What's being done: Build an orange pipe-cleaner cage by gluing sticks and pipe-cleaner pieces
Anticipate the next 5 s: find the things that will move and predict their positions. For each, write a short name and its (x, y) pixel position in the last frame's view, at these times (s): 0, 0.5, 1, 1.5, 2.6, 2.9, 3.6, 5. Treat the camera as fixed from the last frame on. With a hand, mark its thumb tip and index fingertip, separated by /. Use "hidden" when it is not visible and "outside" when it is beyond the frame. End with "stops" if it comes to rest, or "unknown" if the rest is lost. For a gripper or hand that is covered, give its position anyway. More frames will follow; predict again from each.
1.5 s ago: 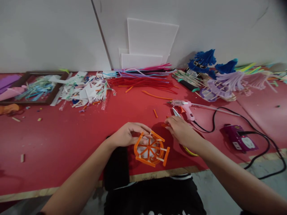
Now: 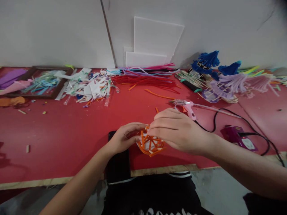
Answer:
orange pipe-cleaner cage: (151, 142) (150, 142) (154, 136) (154, 136) (152, 138) (152, 136) (153, 136) (155, 140)
left hand: (143, 138)/(147, 128) (142, 139)/(148, 128) (146, 138)/(147, 129) (145, 138)/(147, 130) (145, 138)/(147, 129) (145, 139)/(147, 129) (145, 139)/(147, 130) (151, 130)/(156, 127)
right hand: (156, 133)/(148, 138) (151, 131)/(147, 133) (150, 141)/(152, 121) (146, 141)/(147, 124) (154, 136)/(146, 137) (157, 142)/(145, 141) (160, 142)/(145, 139) (189, 113)/(188, 110)

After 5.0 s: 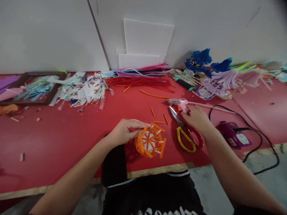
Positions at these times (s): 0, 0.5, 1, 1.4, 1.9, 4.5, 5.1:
pink hot glue gun: (180, 105) (184, 113) (193, 133) (183, 134) (183, 134) hidden (183, 109)

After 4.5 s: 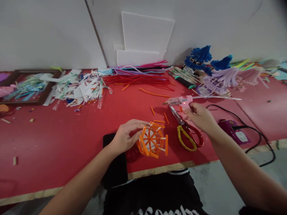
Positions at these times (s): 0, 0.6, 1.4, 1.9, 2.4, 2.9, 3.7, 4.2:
short orange pipe-cleaner piece: (159, 121) (159, 121) (160, 114) (147, 118) (149, 119) (147, 123) (146, 126) (147, 126)
left hand: (145, 132)/(149, 130) (145, 130)/(149, 130) (130, 125)/(134, 112) (142, 120)/(144, 118) (140, 120)/(142, 120) (142, 125)/(133, 123) (140, 128)/(129, 123) (141, 129)/(129, 124)

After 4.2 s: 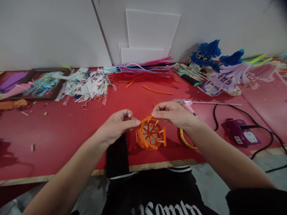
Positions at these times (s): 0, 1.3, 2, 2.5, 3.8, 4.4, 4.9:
orange pipe-cleaner cage: (150, 133) (149, 132) (150, 121) (146, 122) stops
short orange pipe-cleaner piece: (146, 119) (145, 118) (140, 113) stops
left hand: (141, 124)/(130, 118) (141, 126)/(144, 125) (143, 122)/(143, 123) stops
right hand: (150, 116)/(154, 117) (154, 149)/(169, 129) (145, 129)/(146, 108) (139, 125)/(132, 110) (141, 120)/(136, 110) (149, 115)/(141, 125) (149, 116)/(141, 124)

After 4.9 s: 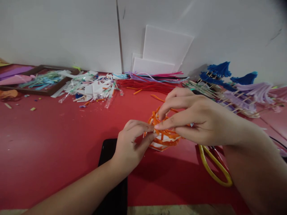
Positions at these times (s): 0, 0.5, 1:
short orange pipe-cleaner piece: (155, 119) (155, 118) (157, 125)
left hand: (154, 133)/(155, 133) (154, 133)/(155, 132) (151, 135)/(146, 129)
right hand: (171, 122)/(157, 133) (173, 122)/(158, 136) (173, 114)/(154, 121)

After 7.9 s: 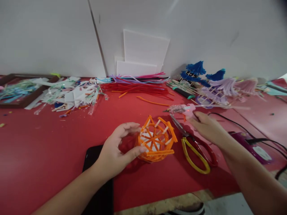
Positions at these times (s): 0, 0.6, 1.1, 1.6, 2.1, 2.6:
orange pipe-cleaner cage: (155, 141) (155, 141) (156, 143) (157, 148) (156, 148) (154, 150)
pink hot glue gun: (185, 110) hidden hidden (185, 125) hidden hidden
short orange pipe-cleaner piece: (161, 153) (160, 153) (162, 156) (158, 160) (155, 161) (155, 162)
short orange pipe-cleaner piece: (152, 120) (152, 120) (150, 115) (146, 107) (149, 129) (144, 139)
left hand: (144, 146)/(138, 128) (145, 149)/(141, 133) (147, 150)/(143, 134) (145, 151)/(145, 136) (144, 152)/(146, 135) (144, 149)/(146, 134)
right hand: (186, 118)/(194, 122) (164, 118)/(165, 119) (156, 115)/(156, 117) (156, 109)/(154, 109) (153, 117)/(152, 123) (154, 128)/(148, 133)

